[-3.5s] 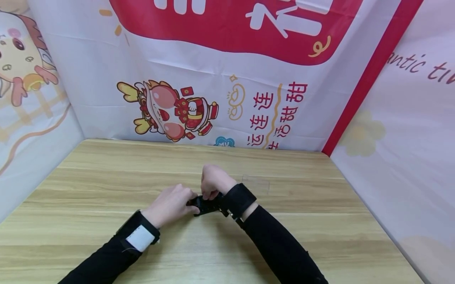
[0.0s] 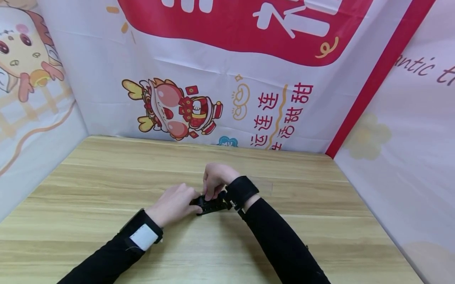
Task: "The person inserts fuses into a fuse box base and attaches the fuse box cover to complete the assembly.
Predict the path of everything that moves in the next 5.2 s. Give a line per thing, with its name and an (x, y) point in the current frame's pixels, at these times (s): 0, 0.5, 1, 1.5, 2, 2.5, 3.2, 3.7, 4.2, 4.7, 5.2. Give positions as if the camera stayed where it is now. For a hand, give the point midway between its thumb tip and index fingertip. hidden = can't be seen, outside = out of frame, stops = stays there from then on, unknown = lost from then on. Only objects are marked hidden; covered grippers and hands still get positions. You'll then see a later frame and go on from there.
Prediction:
right hand: (203, 195) (203, 195) (203, 196) (203, 196) (204, 195) (205, 194) (205, 194) (205, 195) (208, 182) (204, 191) (207, 193)

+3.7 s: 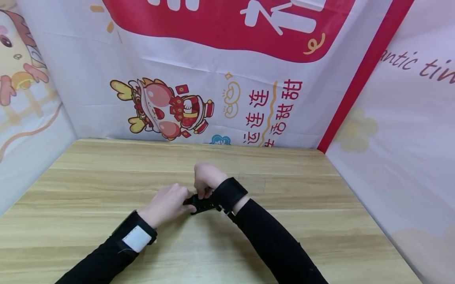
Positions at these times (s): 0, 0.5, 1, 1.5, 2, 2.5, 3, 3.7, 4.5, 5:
right hand: (198, 194) (200, 181) (197, 189) (199, 191) (198, 191) (199, 191) (200, 182) (229, 174) (246, 187) (235, 195)

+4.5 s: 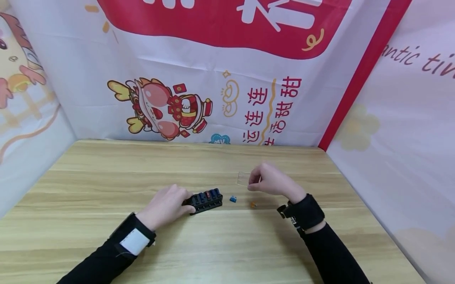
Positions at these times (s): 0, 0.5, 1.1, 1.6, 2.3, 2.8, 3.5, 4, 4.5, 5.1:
right hand: (245, 187) (234, 195) (229, 199) (230, 203) (229, 202) (230, 200) (232, 200) (233, 197) (233, 193) (230, 190)

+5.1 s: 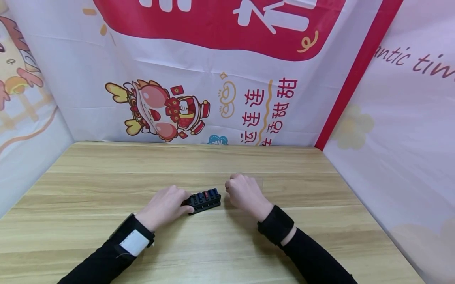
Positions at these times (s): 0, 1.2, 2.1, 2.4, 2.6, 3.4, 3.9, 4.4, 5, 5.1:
small blue blade fuse: hidden (211, 181) (195, 192) (194, 193) (194, 193) (193, 195) hidden hidden hidden hidden
right hand: (228, 189) (207, 182) (193, 190) (191, 192) (191, 192) (193, 192) (191, 192) (189, 192) stops

